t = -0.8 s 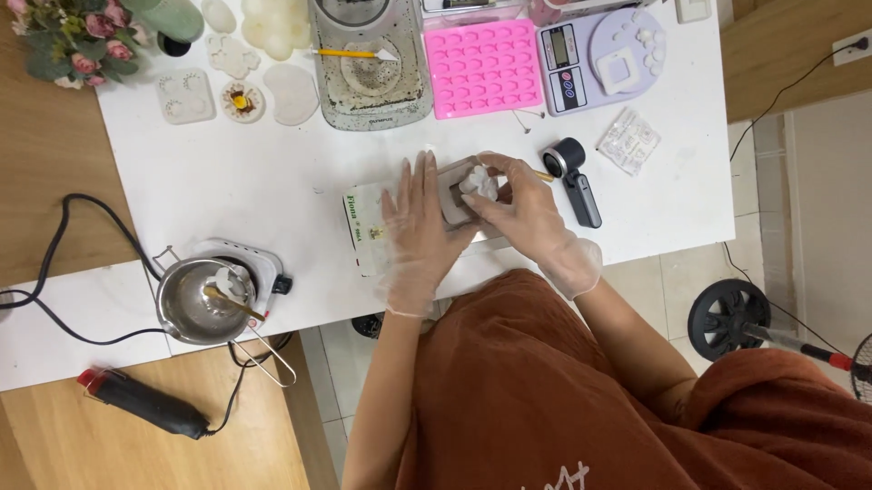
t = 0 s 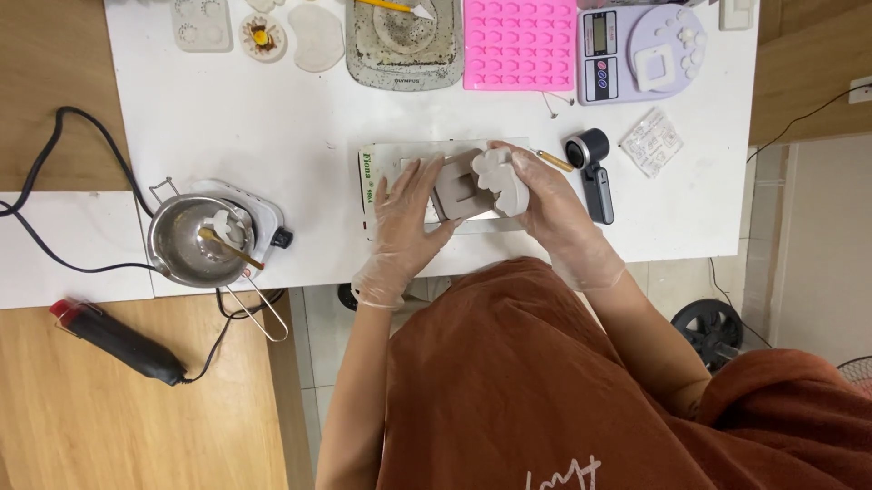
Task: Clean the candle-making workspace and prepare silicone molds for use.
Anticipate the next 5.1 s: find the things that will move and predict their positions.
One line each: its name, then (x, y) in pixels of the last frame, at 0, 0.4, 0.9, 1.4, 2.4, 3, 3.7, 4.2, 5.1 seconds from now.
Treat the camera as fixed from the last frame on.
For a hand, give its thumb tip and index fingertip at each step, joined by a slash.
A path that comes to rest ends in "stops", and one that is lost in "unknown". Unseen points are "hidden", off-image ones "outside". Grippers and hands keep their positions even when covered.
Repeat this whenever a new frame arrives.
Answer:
white flower-shaped silicone mold: (499, 178) (469, 181) (458, 181) (457, 175) (469, 199) (476, 197) (498, 184) stops
grey square silicone mold: (459, 186) (445, 192) (445, 198) (448, 201) (456, 212) (467, 204) (481, 196) stops
small wooden-handled spatula: (230, 248) (230, 248) (230, 248) (230, 248) (230, 248) (230, 248) (230, 248) (220, 263) (187, 259)
left hand: (458, 223)/(439, 156) (457, 226)/(435, 158) (449, 222)/(437, 157) (460, 229)/(434, 158) (490, 219)/(448, 154) (491, 222)/(450, 153) (255, 349)/(232, 340) (266, 321)/(285, 301) (285, 304)/(298, 291)
right hand: (516, 158)/(493, 146) (453, 202)/(471, 150) (439, 197)/(457, 154) (445, 194)/(461, 149) (463, 187)/(463, 177) (467, 189)/(471, 171) (258, 294)/(285, 263) (234, 256)/(246, 243) (182, 252)/(194, 252)

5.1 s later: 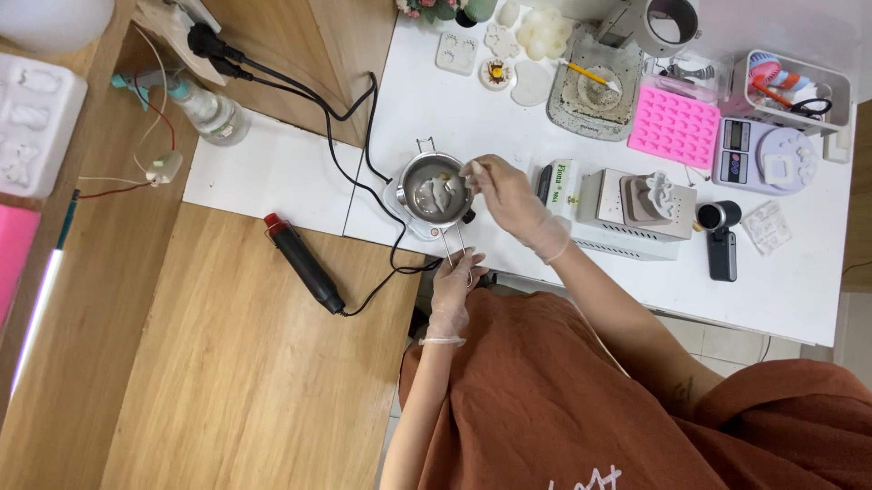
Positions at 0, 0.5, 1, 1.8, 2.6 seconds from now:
steel melting pot with wire handle: (436, 189) (444, 189) (445, 187) (452, 190) (460, 187)
small wooden-handled spatula: (459, 180) (472, 193) (470, 195) (467, 187) (479, 189)
left hand: (467, 256)/(472, 252) (464, 253)/(481, 253) (469, 245)/(480, 251) (464, 260)/(433, 234) (470, 257)/(445, 230)
right hand: (473, 168)/(464, 176) (490, 194)/(484, 199) (477, 188)/(472, 192) (481, 171)/(475, 177) (497, 178)/(495, 186)

